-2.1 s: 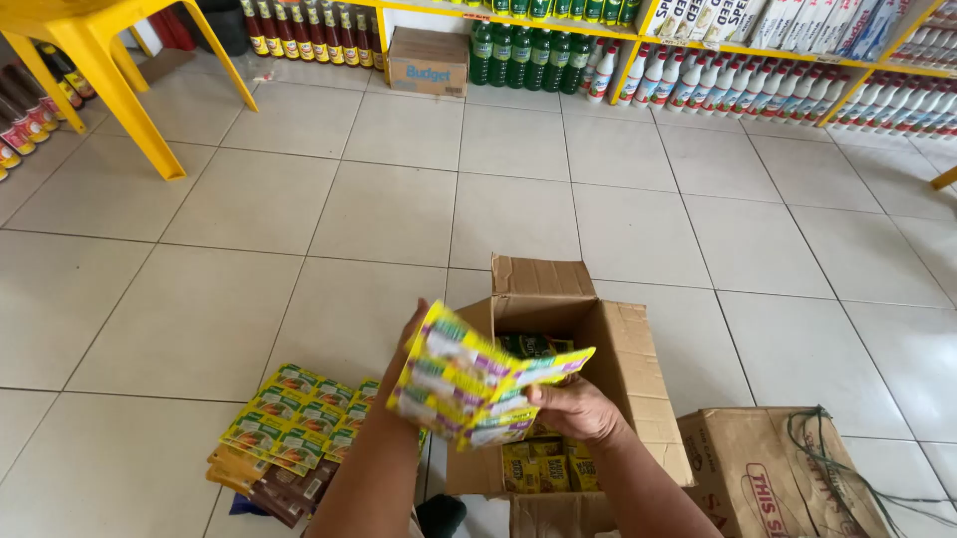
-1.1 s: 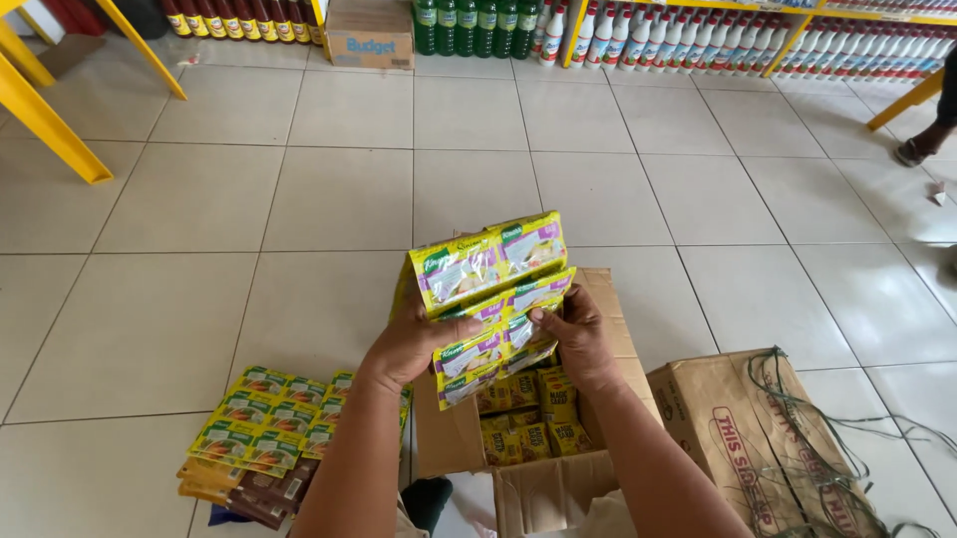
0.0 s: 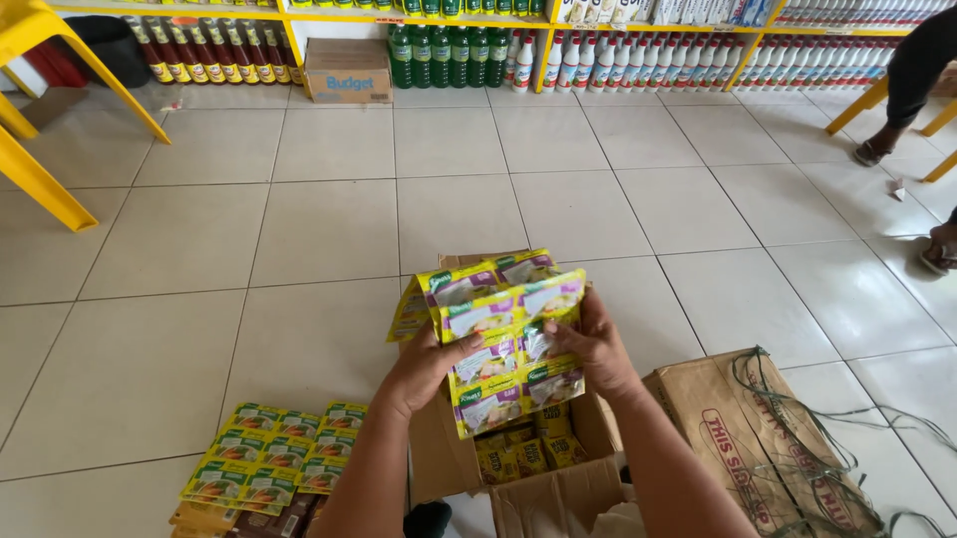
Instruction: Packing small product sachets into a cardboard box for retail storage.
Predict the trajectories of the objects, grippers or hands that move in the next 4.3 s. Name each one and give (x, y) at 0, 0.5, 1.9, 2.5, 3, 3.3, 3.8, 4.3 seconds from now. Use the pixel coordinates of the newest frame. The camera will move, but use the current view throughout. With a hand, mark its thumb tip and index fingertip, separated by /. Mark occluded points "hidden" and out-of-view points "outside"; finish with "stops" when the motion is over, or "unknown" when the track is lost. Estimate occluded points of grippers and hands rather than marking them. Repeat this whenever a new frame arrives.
yellow and purple Knorr sachet strip: (502, 341) (547, 337) (528, 338) (518, 316) (502, 336) (507, 343) (501, 344) (518, 352)
left hand: (475, 337)/(476, 311) (507, 322)/(515, 310) (490, 325)/(498, 320) (490, 325)/(480, 303) (480, 336)/(464, 317) (492, 349)/(480, 316) (490, 390)/(499, 370) (487, 361)/(492, 353)
right hand: (546, 324)/(552, 290) (603, 298)/(616, 287) (593, 306)/(603, 278) (568, 332)/(580, 294) (541, 335)/(546, 297) (545, 338)/(533, 320) (544, 373)/(526, 346) (525, 363)/(518, 340)

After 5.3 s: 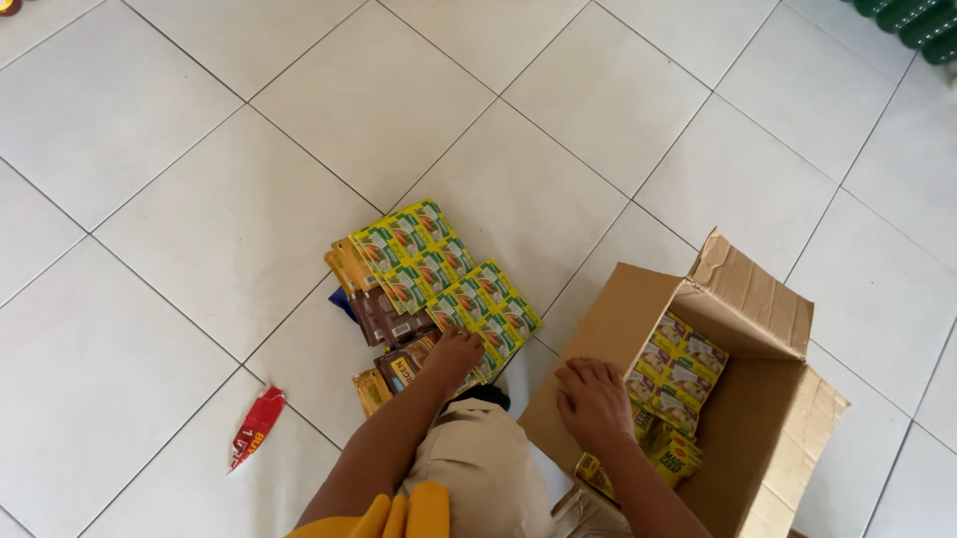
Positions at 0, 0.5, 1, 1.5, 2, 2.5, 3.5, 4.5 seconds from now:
yellow and green Knorr sachet strip: (484, 315) (499, 358) (595, 344) (746, 392) (754, 436) (777, 406) (778, 427) (755, 414)
left hand: (456, 370)/(477, 351) (500, 330)/(511, 325) (629, 351)/(670, 333) outside outside (771, 443)/(753, 433) (772, 434)/(765, 449) (733, 393)/(777, 408)
right hand: (559, 394)/(561, 374) (563, 400)/(566, 376) (643, 407)/(643, 377) (895, 464)/(792, 392) (880, 473)/(885, 463) outside (845, 469)/(853, 425) (911, 509)/(900, 447)

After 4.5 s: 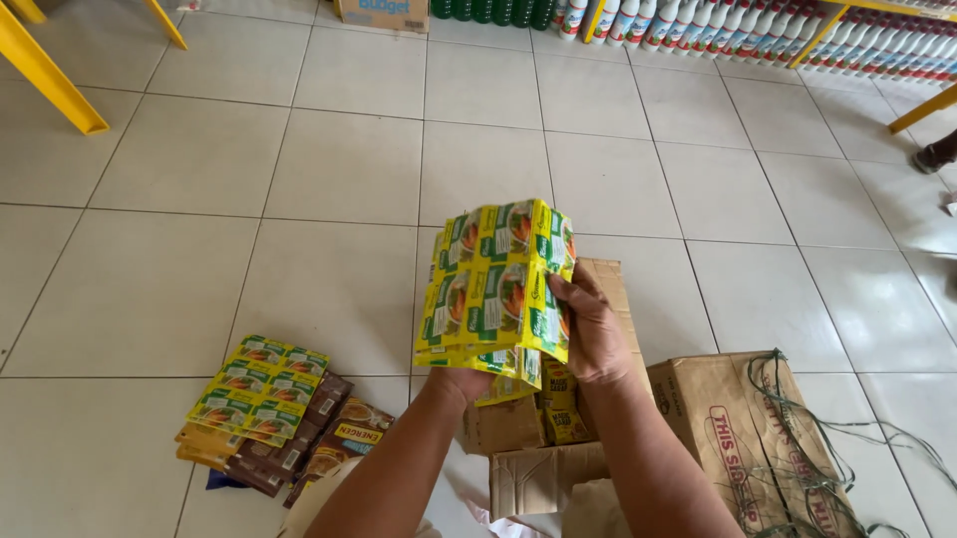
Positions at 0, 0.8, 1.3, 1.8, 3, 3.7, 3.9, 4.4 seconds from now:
yellow and green Knorr sachet strip: (493, 291) (483, 291) (555, 287) (599, 306) (523, 327) (511, 323) stops
left hand: (466, 288)/(501, 278) (455, 283)/(481, 274) (505, 296)/(521, 292) (507, 288)/(534, 311) (491, 305)/(498, 272) (353, 384)/(351, 380) (298, 458)/(293, 458) (268, 435)/(254, 436)
right hand: (557, 278)/(544, 250) (545, 298)/(517, 298) (622, 290)/(591, 275) (649, 307)/(628, 299) (498, 374)/(494, 378) (435, 373)/(437, 355) (408, 412)/(402, 381) (261, 460)/(260, 455)

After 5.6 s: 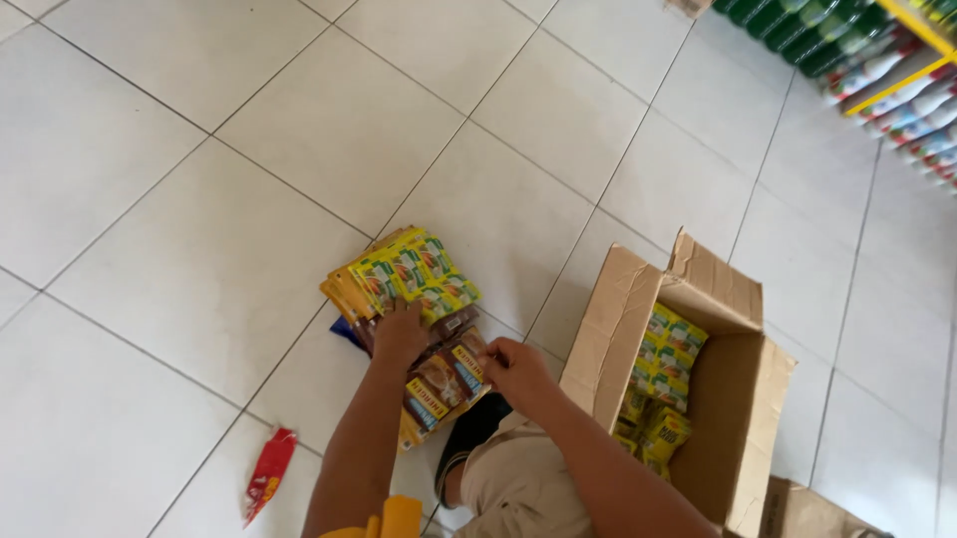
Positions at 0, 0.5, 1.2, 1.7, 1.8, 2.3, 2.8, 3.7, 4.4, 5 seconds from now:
yellow and green Knorr sachet strip: (414, 276) (427, 294) (600, 367) (734, 297) (757, 312) (722, 327) (722, 354) (800, 312) (794, 403) (780, 363)
left hand: (422, 326)/(416, 303) (389, 302)/(391, 282) (530, 417)/(511, 343) (588, 287)/(597, 272) (620, 291)/(619, 275) (673, 255)/(723, 266) (745, 353)/(760, 299) (612, 276)/(605, 306) (678, 284)/(703, 297) (727, 347)/(760, 342)
right hand: (481, 359)/(482, 363) (505, 346)/(504, 342) (723, 370)/(675, 336) outside/(914, 316) outside/(925, 319) (786, 352)/(806, 321) (734, 373)/(764, 327) (899, 367)/(934, 352) (908, 469)/(949, 420) (828, 394)/(854, 378)

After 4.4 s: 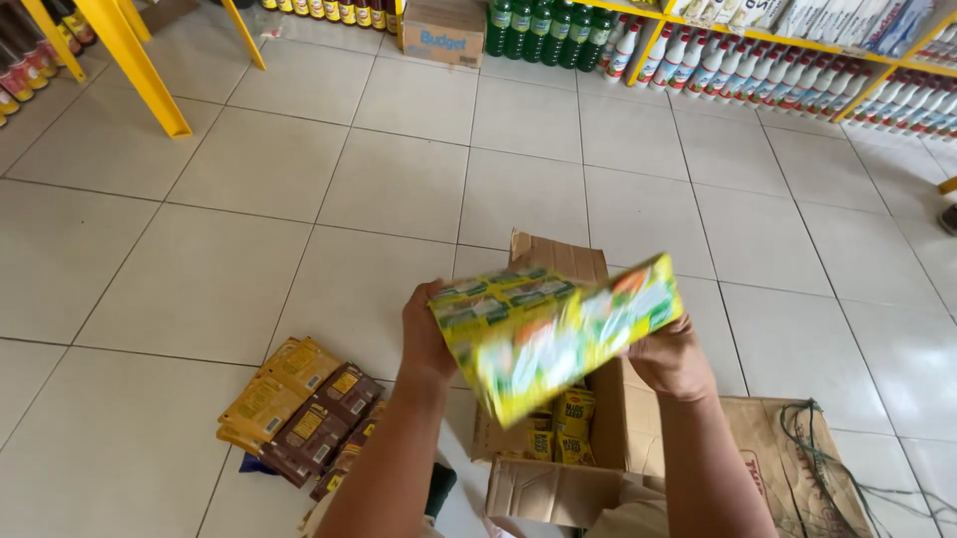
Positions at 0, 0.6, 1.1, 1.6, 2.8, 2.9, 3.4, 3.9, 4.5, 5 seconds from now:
yellow and green Knorr sachet strip: (553, 332) (533, 305) (540, 334) (552, 298) (546, 357) (549, 352) (549, 336) (551, 371) stops
left hand: (438, 279)/(471, 280) (459, 313)/(509, 296) (518, 343)/(521, 301) (529, 326)/(481, 240) (530, 355)/(522, 338) (537, 346)/(532, 323) (543, 356)/(548, 336) (270, 461)/(268, 460) (295, 462)/(266, 478) (294, 421)/(268, 435)
right hand: (617, 343)/(619, 290) (585, 312)/(598, 289) (602, 317)/(609, 270) (617, 326)/(642, 315) (582, 373)/(599, 331) (576, 370)/(599, 326) (560, 368)/(561, 337) (385, 441)/(373, 425) (400, 456)/(396, 446) (402, 442)/(398, 432)

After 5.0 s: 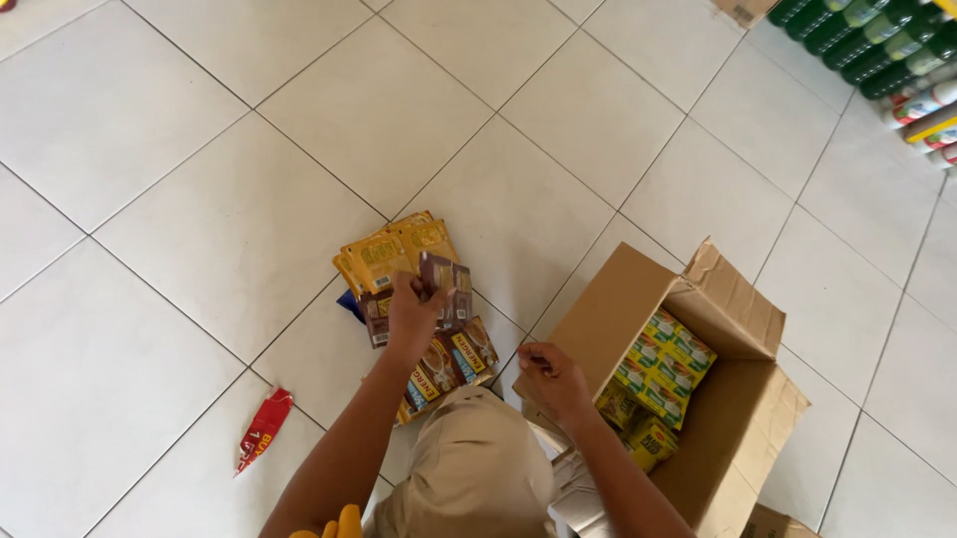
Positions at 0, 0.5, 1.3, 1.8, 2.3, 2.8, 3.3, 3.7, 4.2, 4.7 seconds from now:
brown Energen sachet strip: (434, 296) (524, 303) (735, 346) (695, 348) (676, 361) (692, 356) (752, 340) (763, 340) (696, 309) (723, 358)
left hand: (448, 291)/(421, 289) (545, 292)/(546, 261) (736, 300)/(739, 281) (773, 399)/(746, 366) (736, 411)/(734, 401) (619, 341)/(622, 339) (657, 327)/(674, 341) (698, 363)/(671, 338) (665, 286)/(697, 276) (748, 450)/(774, 318)
right hand: (523, 364)/(522, 353) (583, 386)/(573, 376) (859, 444)/(830, 410) outside/(898, 403) (747, 398)/(717, 384) (883, 444)/(873, 423) (930, 451)/(882, 398) (947, 464)/(904, 406) (775, 400)/(777, 370) (792, 412)/(789, 375)

